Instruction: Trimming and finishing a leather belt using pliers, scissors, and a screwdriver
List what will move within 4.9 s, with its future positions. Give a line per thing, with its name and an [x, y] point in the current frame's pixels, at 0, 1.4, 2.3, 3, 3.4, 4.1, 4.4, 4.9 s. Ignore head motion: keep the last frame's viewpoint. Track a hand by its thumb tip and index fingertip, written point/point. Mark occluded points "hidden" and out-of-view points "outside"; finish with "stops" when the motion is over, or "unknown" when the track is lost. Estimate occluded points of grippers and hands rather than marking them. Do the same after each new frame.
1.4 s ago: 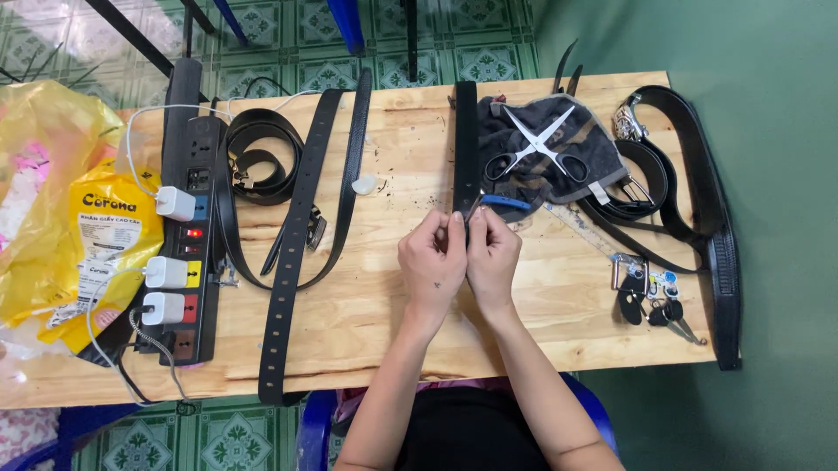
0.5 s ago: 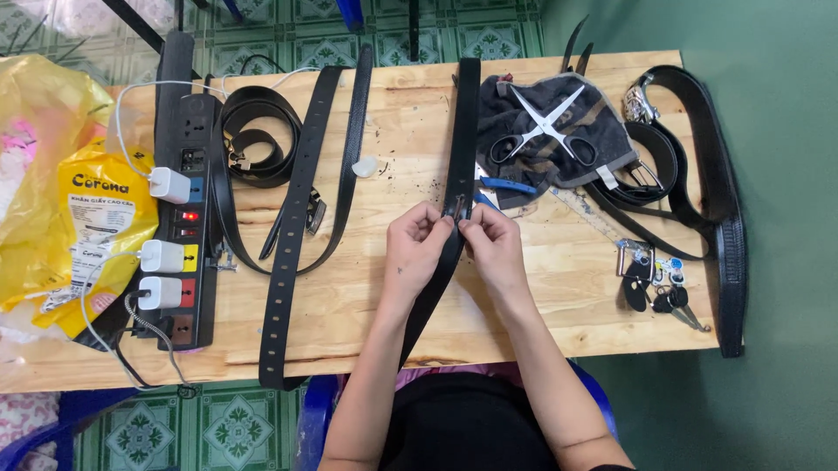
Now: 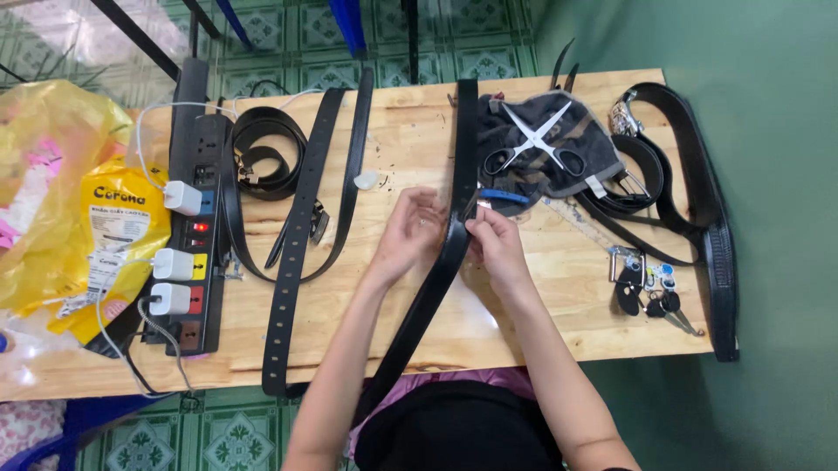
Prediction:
black leather belt strap: [457, 229] [429, 219] stops
black-handled scissors: [536, 140] [479, 222] [464, 223] [464, 222] [459, 221] [448, 228] [457, 223] [467, 226]
yellow and red screwdriver: [467, 211] [435, 194] [432, 198] [430, 200] [434, 204] [432, 213] stops
right hand: [466, 221]/[473, 236] [488, 227]/[481, 222] [476, 225]/[464, 221] [473, 223]/[462, 218] [468, 222]/[457, 217] [458, 232]/[447, 225] [469, 228]/[459, 221] [477, 228]/[466, 224]

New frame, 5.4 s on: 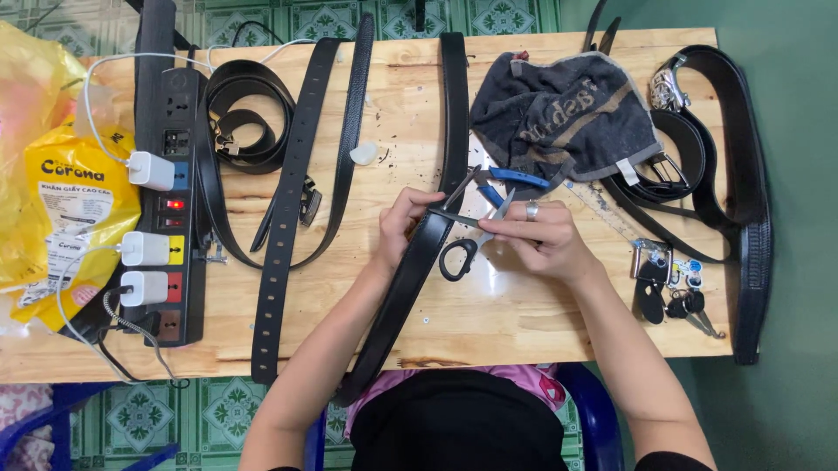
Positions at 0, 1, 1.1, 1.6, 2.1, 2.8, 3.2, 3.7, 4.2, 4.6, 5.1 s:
black leather belt strap: [436, 220] [435, 222] [441, 222] [446, 228] [442, 229] [452, 235] [452, 237] [452, 233] [451, 232] [433, 227] [441, 229]
black-handled scissors: [486, 232] [476, 227] [476, 231] [466, 237] [471, 243] [460, 276] [452, 279] [441, 257] [444, 275] [473, 329] [506, 253]
yellow and red screwdriver: [443, 207] [443, 201] [447, 210] [444, 225] [444, 227] [456, 225] [457, 224] [456, 224] [455, 226] [436, 218] [445, 222]
left hand: [440, 226]/[440, 198] [445, 224]/[432, 223] [446, 230]/[434, 227] [446, 238]/[449, 236] [439, 247]/[442, 241] [448, 254]/[444, 228] [450, 227]/[445, 229] [434, 230]/[437, 241] [439, 234]/[432, 242] [423, 230]/[428, 213] [453, 236]/[446, 222]
right hand: [491, 228]/[477, 225] [488, 223]/[476, 221] [486, 225]/[471, 225] [476, 232]/[462, 233] [479, 241]/[466, 242] [470, 293]/[457, 269] [463, 297]/[453, 265] [448, 275]/[442, 242] [450, 293]/[448, 256] [472, 353]/[468, 306] [509, 265]/[489, 244]

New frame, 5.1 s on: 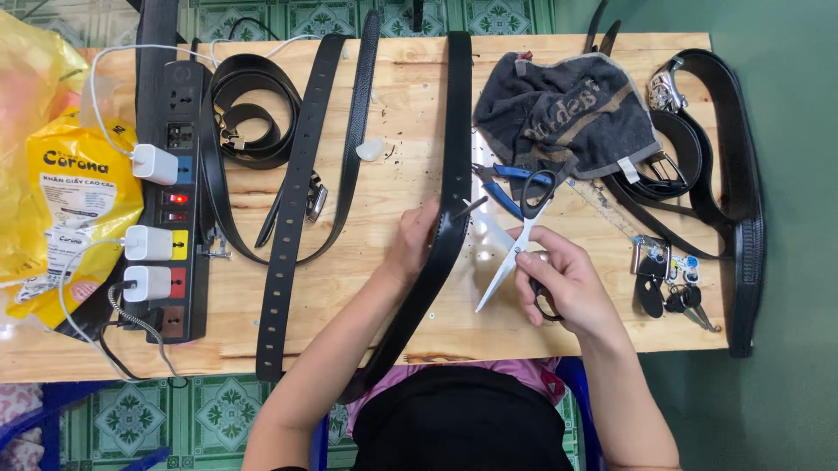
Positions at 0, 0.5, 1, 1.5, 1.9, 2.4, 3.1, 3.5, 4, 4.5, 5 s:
black-handled scissors: [519, 245] [506, 247] [505, 249] [504, 254] [496, 252] [497, 253] [486, 244] [496, 257] [498, 259] [498, 244] [484, 253]
yellow and red screwdriver: [456, 216] [461, 219] [457, 218] [460, 218] [466, 231] [466, 226] [469, 232] [469, 228] [468, 224] [460, 224] [452, 224]
left hand: [464, 229]/[456, 215] [456, 238]/[453, 224] [451, 241]/[443, 228] [470, 228]/[460, 219] [451, 256]/[457, 235] [453, 249]/[455, 234] [456, 248]/[462, 236] [453, 234]/[457, 219] [454, 245]/[465, 227] [451, 240]/[444, 238] [454, 221]/[441, 230]
right hand: [522, 257]/[502, 236] [512, 257]/[492, 237] [509, 261]/[488, 241] [508, 266]/[487, 248] [501, 265]/[481, 249] [500, 265]/[490, 263] [488, 256]/[480, 251] [497, 268]/[487, 261] [498, 268]/[489, 261] [501, 253]/[493, 248] [486, 265]/[476, 256]

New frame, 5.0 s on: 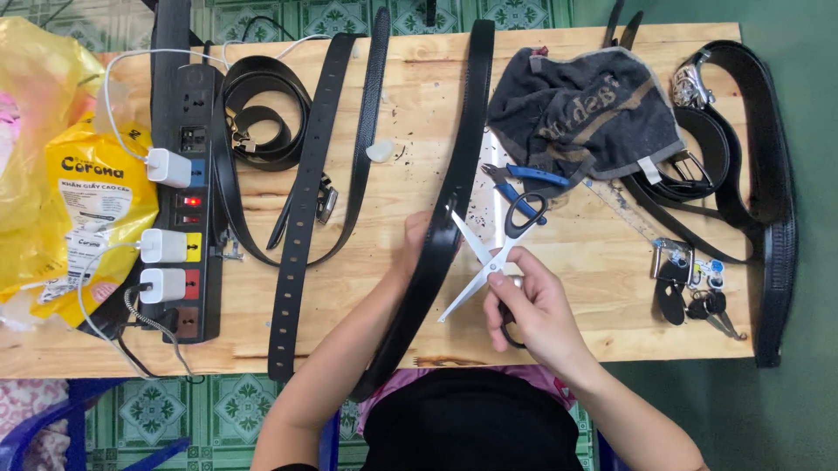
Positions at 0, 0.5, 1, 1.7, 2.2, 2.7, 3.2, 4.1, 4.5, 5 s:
black leather belt strap: [446, 222] [449, 230] [453, 230] [443, 222] [460, 221] [478, 220] [489, 221] [495, 220] [506, 220] [504, 223]
black-handled scissors: [494, 264] [481, 280] [473, 278] [626, 148] [614, 138] stops
yellow and red screwdriver: [462, 231] [455, 231] [460, 224] [451, 198] [464, 210] [479, 216] [470, 230] [465, 222] [469, 220] [454, 218]
left hand: [464, 228]/[450, 237] [444, 231]/[443, 212] [438, 221]/[440, 208] [449, 223]/[439, 204] [456, 222]/[452, 205] [479, 221]/[487, 199] [479, 223]/[482, 220] [475, 220]/[455, 229] [484, 216]/[458, 227] [470, 221]/[443, 227]
right hand: [495, 276]/[485, 267] [481, 289]/[472, 269] [472, 291]/[464, 273] [634, 158]/[638, 140] [514, 200]/[510, 188] [495, 217]/[490, 183] [495, 210]/[500, 189] [514, 204]/[520, 187] [528, 203]/[538, 184] [521, 213]/[533, 197]

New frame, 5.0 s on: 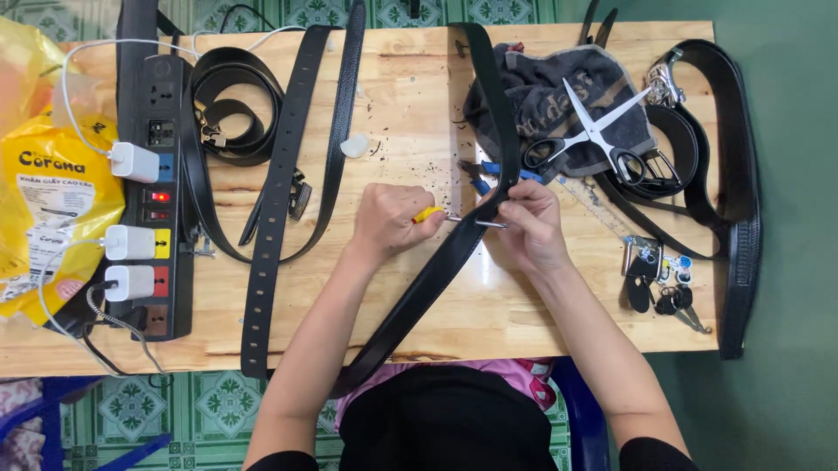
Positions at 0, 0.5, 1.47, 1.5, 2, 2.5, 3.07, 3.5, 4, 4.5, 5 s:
black leather belt strap: [479, 218] [489, 220] [489, 235] [488, 235] [601, 211] [493, 206] [481, 203] [480, 201] [472, 203] [473, 196] [450, 185]
yellow and red screwdriver: [429, 213] [430, 218] [424, 218] [423, 218] [415, 212] [420, 191] [410, 179] stops
left hand: [444, 216]/[419, 222] [443, 222]/[421, 224] [434, 224]/[413, 223] [434, 225]/[413, 223] [413, 205]/[401, 219] [434, 192]/[410, 186] [476, 216]/[468, 181] [479, 215]/[471, 193] [469, 220]/[462, 203] [470, 213]/[453, 190] [439, 197]/[443, 185]
right hand: [497, 208]/[508, 192] [501, 212]/[512, 201] [500, 233]/[517, 221] [499, 235]/[515, 224] [609, 209]/[620, 201] [492, 223]/[505, 162] [476, 218]/[490, 167] [489, 205]/[493, 170] [487, 207]/[482, 174] [489, 189]/[471, 165] [492, 186]/[512, 177]

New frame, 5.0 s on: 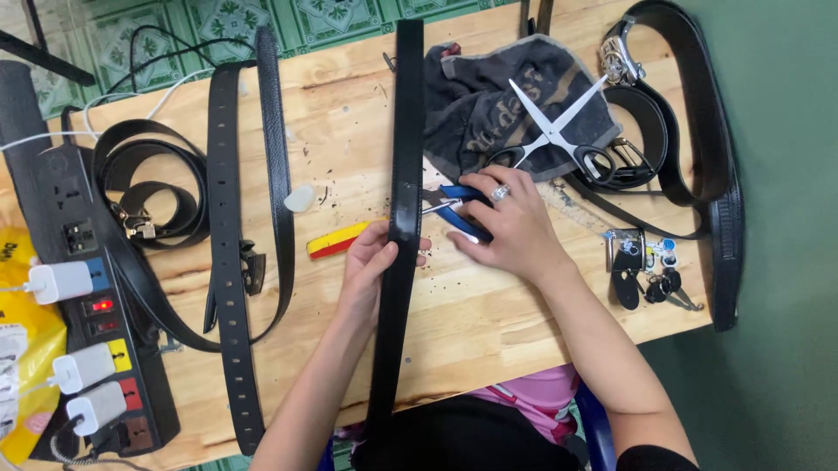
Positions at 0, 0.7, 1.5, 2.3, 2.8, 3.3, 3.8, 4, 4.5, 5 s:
black leather belt strap: [405, 229] [397, 236] [394, 245] [390, 240] [393, 243] [394, 248] [404, 247] [407, 248] [410, 254] [411, 260]
blue-handled cutting pliers: [460, 205] [500, 197] [439, 266] [452, 272] [441, 266] [454, 257] [451, 259] [450, 260] [450, 264] [453, 268]
left hand: [394, 246]/[398, 229] [381, 246]/[389, 219] [385, 255]/[394, 224] [377, 247]/[386, 222] [383, 246]/[388, 219] [397, 261]/[392, 227] [397, 259]/[401, 234] [399, 260]/[407, 238] [402, 263]/[415, 246] [399, 267]/[415, 260]
right hand: [448, 228]/[467, 214] [509, 223]/[490, 196] [449, 264]/[406, 272] [459, 267]/[430, 290] [449, 262]/[413, 275] [461, 250]/[426, 266] [465, 256]/[437, 268] [460, 255]/[436, 272] [452, 258]/[433, 282] [454, 265]/[437, 287]

